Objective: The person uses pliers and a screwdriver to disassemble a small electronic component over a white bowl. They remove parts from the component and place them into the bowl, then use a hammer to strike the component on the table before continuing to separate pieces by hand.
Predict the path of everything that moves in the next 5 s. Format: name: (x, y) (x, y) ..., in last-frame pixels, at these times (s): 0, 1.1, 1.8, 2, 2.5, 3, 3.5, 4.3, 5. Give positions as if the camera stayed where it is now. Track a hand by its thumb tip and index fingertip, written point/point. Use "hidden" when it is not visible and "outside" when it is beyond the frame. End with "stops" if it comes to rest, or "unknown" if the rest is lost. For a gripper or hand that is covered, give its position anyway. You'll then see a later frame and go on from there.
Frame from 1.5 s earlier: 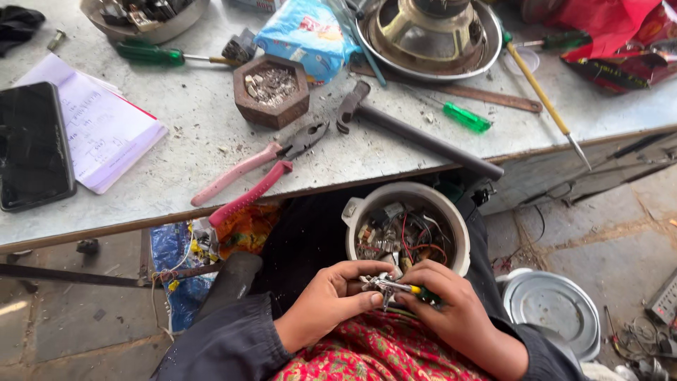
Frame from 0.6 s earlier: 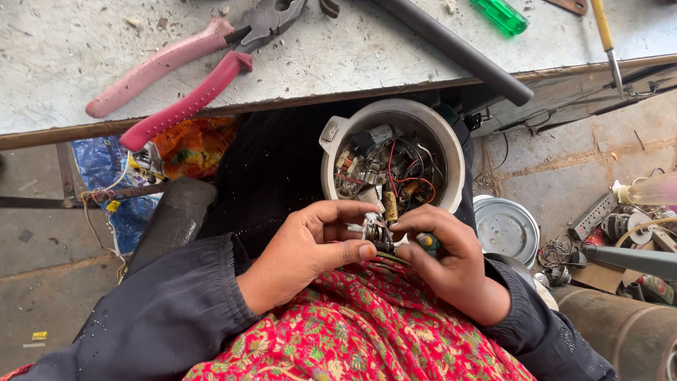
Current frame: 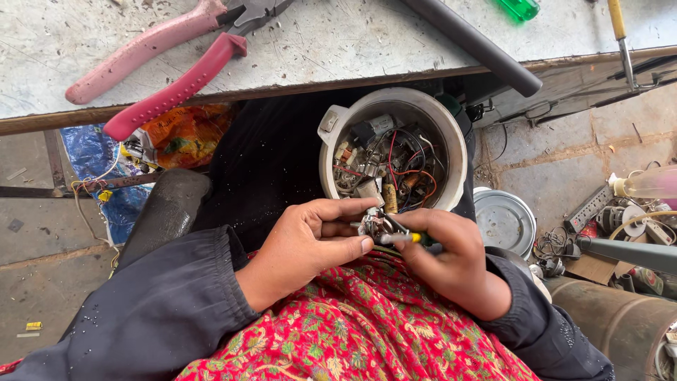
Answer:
small metal electronic component: (376, 225) (338, 204) (332, 214) (327, 215) (325, 212) hidden hidden (326, 207) (337, 214)
green screwdriver with yellow collar: (416, 238) (405, 250) (385, 251) (385, 250) (382, 250) (372, 230) (386, 238) (409, 216) (412, 214)
left hand: (365, 245)/(377, 203) (345, 217)/(356, 192) (320, 194)/(353, 172) (318, 192)/(349, 172) (319, 195)/(349, 165) (326, 205)/(344, 158) (329, 205)/(346, 159) (341, 223)/(338, 149) (349, 234)/(359, 184)
right hand: (398, 241)/(397, 216) (420, 278)/(397, 227) (398, 275)/(375, 230) (399, 275)/(377, 230) (395, 273)/(371, 232) (397, 266)/(370, 226) (392, 256)/(378, 227) (411, 234)/(406, 203) (412, 236)/(407, 200)

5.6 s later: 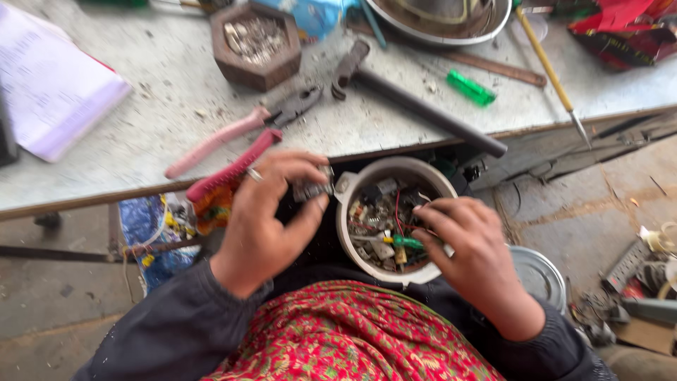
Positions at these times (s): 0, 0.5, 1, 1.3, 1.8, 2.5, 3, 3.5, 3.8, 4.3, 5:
small metal electronic component: (312, 187) (286, 113) (260, 36) (278, 31) (276, 30) (282, 28) (270, 37) (386, 225) (375, 256) (370, 256) (374, 271)
dark metal claw hammer: (408, 104) (424, 99) (398, 97) outside (387, 54) (384, 80) (430, 94) (436, 119) stops
left hand: (321, 198)/(316, 179) (261, 40)/outside (277, 49)/(274, 12) (259, 27)/(267, 6) (256, 28)/(264, 1) (265, 32)/(269, 7) (250, 17)/(250, 2) (367, 218)/(358, 215) (375, 276)/(372, 233) (371, 277)/(374, 249) (377, 294)/(388, 271)
right hand: (417, 235)/(419, 211) (429, 114)/(437, 75) (410, 126)/(410, 71) (444, 81)/outside (412, 98)/(397, 81) (401, 118)/(391, 63) (434, 110)/(430, 72) (381, 239)/(392, 202) (384, 259)/(378, 242) (385, 272)/(380, 249) (396, 284)/(391, 270)

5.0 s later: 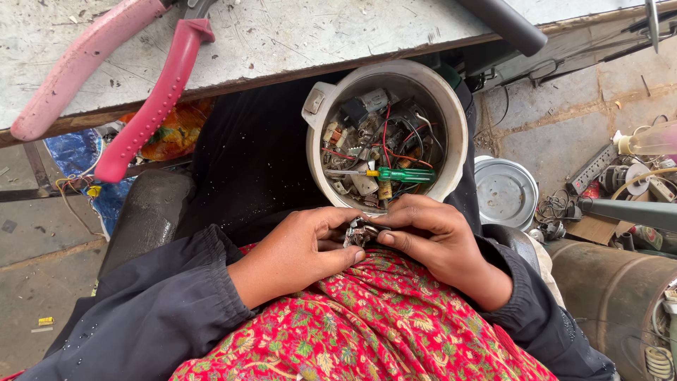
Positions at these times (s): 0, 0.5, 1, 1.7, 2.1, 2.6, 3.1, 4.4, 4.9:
small metal electronic component: (360, 233) (372, 220) (370, 223) (375, 239) (378, 241) (375, 238) (375, 232) (379, 240) (372, 221)
left hand: (361, 255)/(374, 223) (360, 240)/(367, 202) (358, 238)/(373, 203) (368, 260)/(371, 224) (369, 262)/(367, 228) (369, 259)/(371, 222) (366, 254)/(372, 217) (369, 249)/(384, 220) (368, 239)/(378, 215)
right hand: (384, 240)/(378, 223) (386, 257)/(391, 213) (382, 252)/(389, 225) (391, 236)/(394, 225) (393, 238)/(402, 231) (391, 237)/(395, 226) (393, 229)/(394, 217) (390, 278)/(382, 219) (397, 231)/(390, 204)

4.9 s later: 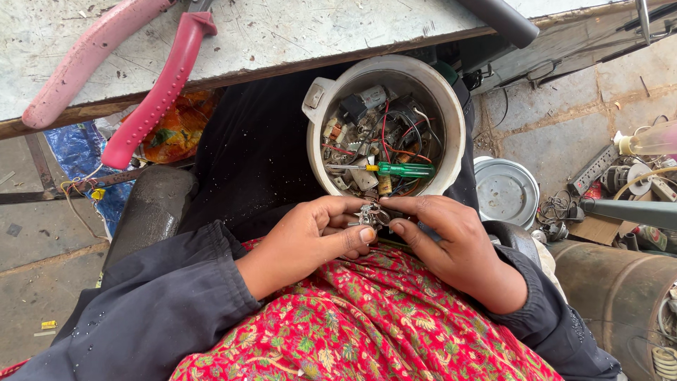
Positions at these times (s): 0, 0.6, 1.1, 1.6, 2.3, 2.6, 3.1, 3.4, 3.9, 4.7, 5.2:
small metal electronic component: (371, 216) (366, 227) (365, 238) (368, 235) (366, 242) (365, 245) (376, 228) (374, 234) (372, 230) (376, 223) (380, 232)
left hand: (368, 235)/(377, 212) (366, 249)/(372, 222) (359, 260)/(372, 231) (369, 259)/(377, 240) (375, 244)/(361, 253) (367, 229)/(372, 242) (369, 245)/(374, 227) (373, 259)/(377, 228) (369, 254)/(375, 221) (359, 237)/(366, 205) (368, 247)/(370, 224)
right hand: (395, 227)/(389, 200) (389, 239)/(383, 219) (389, 253)/(380, 235) (380, 267)/(376, 235) (384, 274)/(382, 259) (380, 259)/(378, 238) (380, 259)/(390, 223) (386, 250)/(389, 219) (387, 248)/(386, 220) (395, 238)/(400, 212) (384, 246)/(396, 217)

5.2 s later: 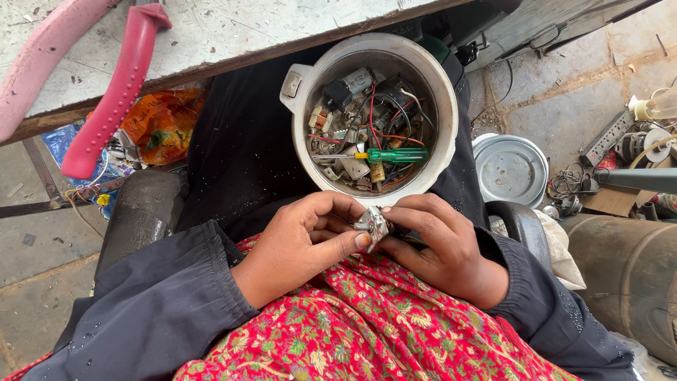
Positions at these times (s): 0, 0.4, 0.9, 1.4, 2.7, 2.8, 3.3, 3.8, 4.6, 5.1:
left hand: (362, 242)/(364, 218) (364, 239)/(373, 210) (365, 248)/(375, 210) (359, 239)/(372, 199) (356, 241)/(355, 232) (356, 235)/(352, 236) (357, 235)/(353, 237) (359, 245)/(357, 232) (360, 242)/(349, 241) (366, 255)/(357, 227)
right hand: (379, 240)/(388, 210) (378, 250)/(387, 209) (385, 243)/(394, 205) (389, 237)/(380, 213) (381, 255)/(385, 217) (380, 255)/(383, 220) (381, 254)/(385, 224) (381, 256)/(388, 219) (384, 258)/(386, 219) (386, 245)/(385, 214)

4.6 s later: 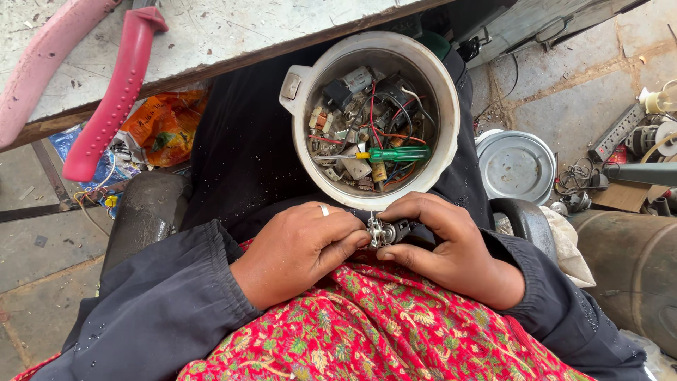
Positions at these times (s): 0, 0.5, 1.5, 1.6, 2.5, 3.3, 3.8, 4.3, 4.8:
small metal electronic component: (383, 232) (382, 225) (373, 234) (374, 236) (371, 218) (368, 221) (364, 226) (366, 234) (362, 225)
left hand: (361, 242)/(350, 240) (366, 254)/(357, 227) (359, 246)/(366, 215) (360, 250)/(367, 218) (352, 223)/(362, 198) (359, 237)/(368, 204) (361, 250)/(354, 216) (359, 248)/(363, 215) (360, 256)/(370, 205)
right hand: (385, 257)/(387, 218) (388, 244)/(386, 213) (402, 238)/(390, 220) (399, 237)/(391, 221) (386, 240)/(389, 203) (384, 236)/(386, 206) (376, 248)/(381, 211) (376, 265)/(369, 223) (378, 241)/(383, 199)

